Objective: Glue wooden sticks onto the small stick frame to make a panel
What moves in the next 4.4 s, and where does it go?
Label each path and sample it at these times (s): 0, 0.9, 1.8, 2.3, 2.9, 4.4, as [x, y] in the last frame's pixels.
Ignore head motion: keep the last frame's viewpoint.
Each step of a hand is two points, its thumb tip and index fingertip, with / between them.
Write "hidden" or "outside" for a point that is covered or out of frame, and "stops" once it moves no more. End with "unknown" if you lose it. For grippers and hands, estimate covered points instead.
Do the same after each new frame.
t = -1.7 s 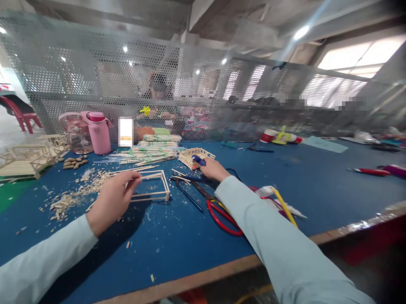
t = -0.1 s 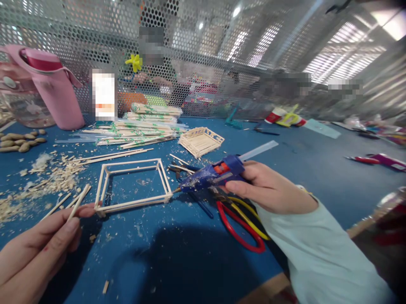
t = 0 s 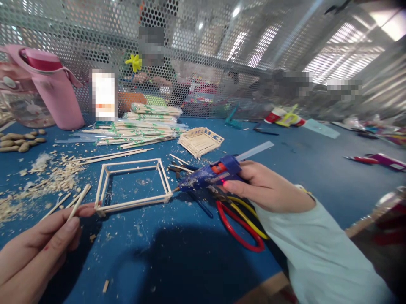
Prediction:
blue hot glue gun: [213, 175] [137, 180] [138, 179] [207, 125] [200, 135] [203, 144]
thin wooden stick: hidden [64, 185] [67, 186] [79, 195] [144, 197] [134, 198]
right hand: [220, 184]/[221, 196] [139, 192]/[149, 206] [138, 192]/[147, 202] [204, 136]/[209, 152] [203, 143]/[199, 130] [205, 150]/[199, 139]

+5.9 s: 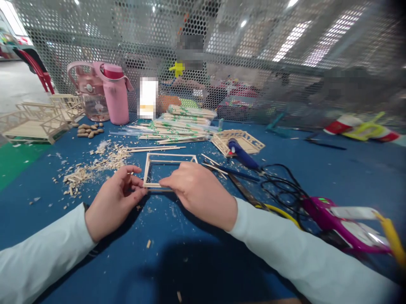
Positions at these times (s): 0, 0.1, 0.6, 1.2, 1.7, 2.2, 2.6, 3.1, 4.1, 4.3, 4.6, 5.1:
thin wooden stick: [166, 186] [167, 185] [176, 186] [180, 186] [180, 185] [179, 186] [165, 185] [159, 186] hidden hidden hidden hidden
left hand: [147, 188]/[142, 173] [147, 188]/[141, 173] [146, 189]/[143, 175] [195, 192]/[194, 185] [186, 191]/[193, 188] [155, 190]/[146, 169] [151, 190]/[149, 190] [151, 188]/[151, 191] [196, 191]/[195, 183] [186, 188]/[185, 185] [182, 187]/[181, 190] [175, 182]/[177, 171]
right hand: [170, 183]/[161, 189] [170, 183]/[161, 188] [210, 168]/[188, 158] [198, 195]/[203, 197] [197, 195]/[204, 198] [207, 194]/[210, 187] [171, 189]/[165, 188] [162, 187]/[157, 187] [217, 189]/[197, 172] [208, 196]/[194, 175] [196, 196]/[191, 180] [200, 192]/[193, 173]

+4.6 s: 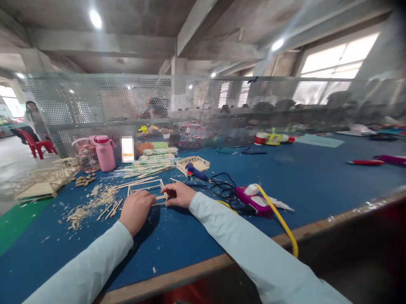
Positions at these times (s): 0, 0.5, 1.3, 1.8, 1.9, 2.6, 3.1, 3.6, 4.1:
left hand: [152, 200]/[153, 203] [145, 196]/[146, 189] unknown
right hand: [164, 206]/[160, 196] [165, 202]/[159, 190] [133, 206]/[130, 206] [141, 197]/[137, 186] [153, 182]/[151, 176] [192, 185]/[195, 187] [202, 204]/[200, 199] [219, 215]/[210, 210] [154, 200]/[154, 193]

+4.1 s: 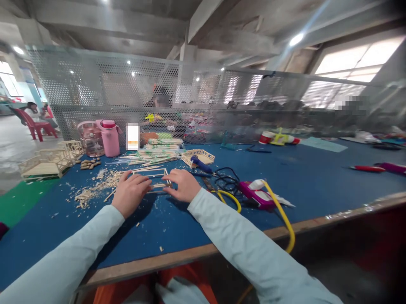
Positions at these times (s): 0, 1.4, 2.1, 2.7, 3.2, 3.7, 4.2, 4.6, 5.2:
long thin wooden stick: hidden hidden [127, 153] [152, 173] [153, 177] [154, 183] stops
left hand: [151, 186]/[152, 184] [125, 174]/[123, 168] [116, 165]/[115, 162] [132, 172]/[135, 170] [131, 186]/[130, 181] [135, 189]/[134, 186] [136, 187]/[133, 188] [136, 188]/[134, 190] [136, 190]/[133, 192]
right hand: [162, 187]/[162, 180] [173, 171]/[171, 168] [175, 169]/[174, 159] [172, 174]/[166, 175] [176, 177]/[166, 178] [177, 180]/[169, 181] [173, 183]/[170, 183] [173, 184]/[171, 183] [174, 183]/[174, 185]

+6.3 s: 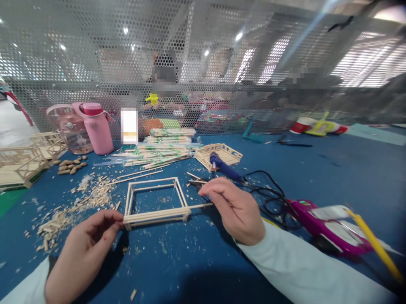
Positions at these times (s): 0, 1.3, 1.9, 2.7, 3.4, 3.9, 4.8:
long thin wooden stick: [167, 211] [161, 213] [151, 216] [153, 219] [161, 230] [168, 247] [175, 251]
left hand: [123, 221]/[124, 221] [121, 219]/[123, 214] [123, 220]/[127, 217] [125, 222]/[127, 218] [148, 221]/[154, 220] [145, 223]/[154, 223] [114, 208]/[126, 196]
right hand: [211, 192]/[202, 196] [175, 244]/[186, 249] [179, 218]/[160, 211] [178, 216]/[158, 212] [173, 218]/[159, 210] [177, 219]/[163, 202] [256, 215]/[256, 211]

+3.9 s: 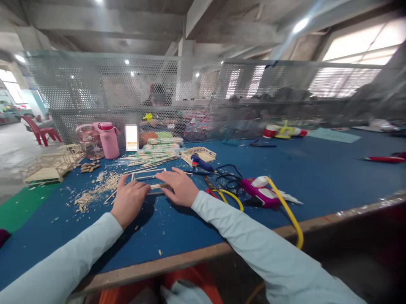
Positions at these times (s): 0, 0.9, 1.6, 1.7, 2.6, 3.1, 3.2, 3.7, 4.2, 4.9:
long thin wooden stick: [156, 186] [159, 185] [159, 185] [159, 185] [159, 185] [159, 185] [159, 185] [159, 185] [159, 185] [168, 182]
blue-handled cutting pliers: [195, 173] [195, 173] [199, 163] [202, 159] [183, 170] [157, 173] [164, 186] [191, 201] [217, 182] [192, 191]
short wooden stick offcut: hidden hidden hidden hidden [172, 243] [180, 217] [193, 195] hidden hidden hidden
left hand: [145, 188]/[151, 191] [128, 177]/[134, 172] [132, 181]/[137, 171] [135, 184]/[140, 172] [177, 177]/[177, 176] unknown
right hand: [164, 186]/[156, 178] [215, 186]/[217, 185] [202, 159]/[202, 162] [209, 156]/[207, 158] [199, 195]/[194, 195] [185, 213]/[187, 219] [196, 197]/[196, 200] [192, 255]/[173, 204] [209, 202]/[203, 174] [194, 211]/[189, 201]

